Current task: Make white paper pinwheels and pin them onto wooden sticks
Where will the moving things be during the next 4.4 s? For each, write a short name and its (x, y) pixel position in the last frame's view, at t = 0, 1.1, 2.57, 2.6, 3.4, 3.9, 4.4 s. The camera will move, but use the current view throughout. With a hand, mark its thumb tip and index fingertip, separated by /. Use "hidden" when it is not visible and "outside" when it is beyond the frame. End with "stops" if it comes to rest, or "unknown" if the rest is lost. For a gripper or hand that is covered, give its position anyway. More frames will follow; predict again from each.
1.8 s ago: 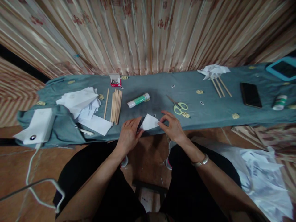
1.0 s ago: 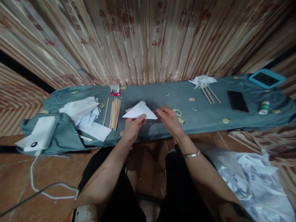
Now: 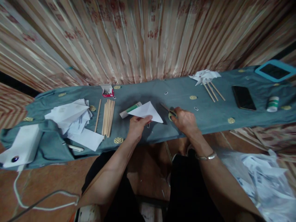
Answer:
creased white paper square: (148, 112) (144, 112) (151, 115) (152, 115) (163, 117) (164, 118) (167, 118)
scissors with light green handles: (171, 113) (166, 135) (169, 136) (170, 136) (177, 135) (178, 134) (179, 133)
left hand: (153, 116)/(149, 116) (151, 117)/(148, 114) (158, 120)/(155, 117) (159, 120)/(156, 117) (170, 123)/(166, 121) (171, 124)/(168, 122) (173, 124)/(169, 122)
right hand: (172, 116)/(173, 112) (166, 137)/(157, 133) (166, 139)/(162, 133) (167, 139)/(163, 134) (175, 136)/(170, 134) (174, 135)/(170, 133) (176, 133)/(170, 131)

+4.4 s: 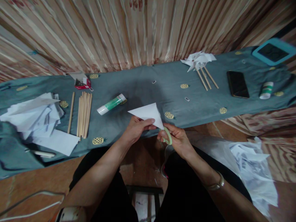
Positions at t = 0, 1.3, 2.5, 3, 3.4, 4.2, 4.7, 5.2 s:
creased white paper square: (151, 113) (140, 115) (131, 123) (121, 117) (105, 108) (111, 110) stops
scissors with light green handles: (165, 131) (159, 113) (152, 110) (153, 106) (135, 133) stops
left hand: (157, 120)/(154, 118) (137, 112)/(136, 112) (130, 129)/(135, 128) (119, 118)/(118, 113) (105, 110)/(104, 105) (110, 113)/(110, 108) (111, 114)/(111, 109) (112, 115)/(112, 109)
right hand: (160, 132)/(155, 128) (148, 124)/(153, 115) (141, 119)/(147, 108) (146, 110)/(147, 108) (130, 143)/(130, 135) (133, 143)/(133, 138) (133, 144)/(132, 138) (134, 149)/(132, 138)

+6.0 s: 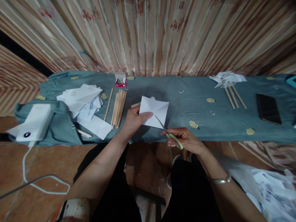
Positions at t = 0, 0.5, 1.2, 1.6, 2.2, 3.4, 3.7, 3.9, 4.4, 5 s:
creased white paper square: (154, 112) (156, 111) (155, 110) (155, 111) (167, 113) (149, 101) (151, 102) (153, 102) stops
scissors with light green handles: (168, 133) (169, 132) (170, 132) (187, 122) (186, 114) (167, 129) (162, 135) (163, 134) stops
left hand: (153, 114)/(151, 109) (154, 114)/(152, 109) (153, 114)/(152, 109) (154, 114)/(152, 109) (162, 114)/(156, 102) (152, 104)/(148, 103) (152, 105)/(148, 105) (154, 105)/(149, 106) (156, 107)/(151, 108) (156, 106)/(151, 108)
right hand: (165, 144)/(160, 136) (167, 142)/(163, 135) (166, 143)/(163, 136) (181, 128)/(178, 126) (175, 119)/(179, 114) (161, 135)/(160, 131) (157, 143)/(156, 140) (156, 142)/(157, 138) stops

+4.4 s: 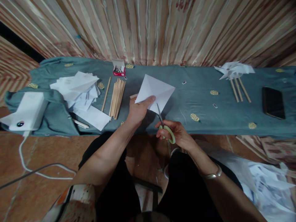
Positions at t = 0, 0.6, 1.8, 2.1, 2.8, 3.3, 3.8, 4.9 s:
creased white paper square: (155, 94) (154, 94) (154, 94) (158, 96) (157, 96) (156, 96) (155, 96) (170, 99)
scissors with light green handles: (164, 126) (163, 125) (164, 124) (165, 124) (165, 123) (165, 124) (183, 115) (187, 107)
left hand: (157, 97)/(151, 98) (156, 96)/(151, 99) (155, 101)/(151, 98) (158, 103)/(154, 100) (158, 103)/(154, 100) (156, 102)/(152, 99) (156, 103)/(152, 98) (162, 100)/(164, 102)
right hand: (157, 132)/(157, 129) (156, 133)/(158, 129) (156, 133)/(158, 129) (157, 132)/(159, 128) (156, 131)/(159, 128) (157, 131)/(159, 130) (181, 118)/(174, 119) (177, 107)/(178, 108)

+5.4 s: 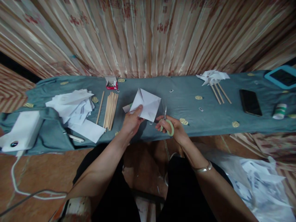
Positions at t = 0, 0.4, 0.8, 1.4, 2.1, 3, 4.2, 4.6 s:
scissors with light green handles: (166, 121) (159, 131) (159, 131) (158, 131) (158, 131) (157, 130) (156, 129) (156, 131)
right hand: (159, 121)/(157, 121) (154, 136)/(154, 137) (154, 135)/(153, 137) (153, 136)/(153, 137) (152, 136)/(152, 137) (151, 136)/(152, 136) (149, 135)/(151, 135) (150, 138)/(151, 139)

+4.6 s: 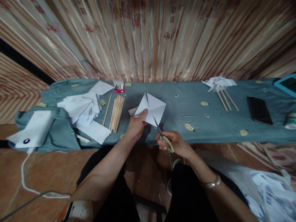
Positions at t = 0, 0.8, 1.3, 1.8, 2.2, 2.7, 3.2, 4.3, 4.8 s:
creased white paper square: (151, 109) (156, 130) (151, 114) (140, 112) (141, 111) (148, 110) stops
scissors with light green handles: (162, 136) (175, 123) (170, 113) (160, 122) (159, 139) stops
left hand: (150, 109)/(149, 111) (156, 128)/(154, 127) (150, 122)/(150, 117) (143, 115)/(140, 114) (144, 114)/(140, 112) (150, 114)/(146, 113) stops
right hand: (156, 142)/(157, 143) (164, 131)/(168, 123) (158, 118)/(164, 114) (152, 125)/(152, 123) (153, 146)/(151, 143) (154, 143)/(152, 144) (154, 141)/(152, 144) (152, 143)/(153, 144) (152, 144)/(154, 143)

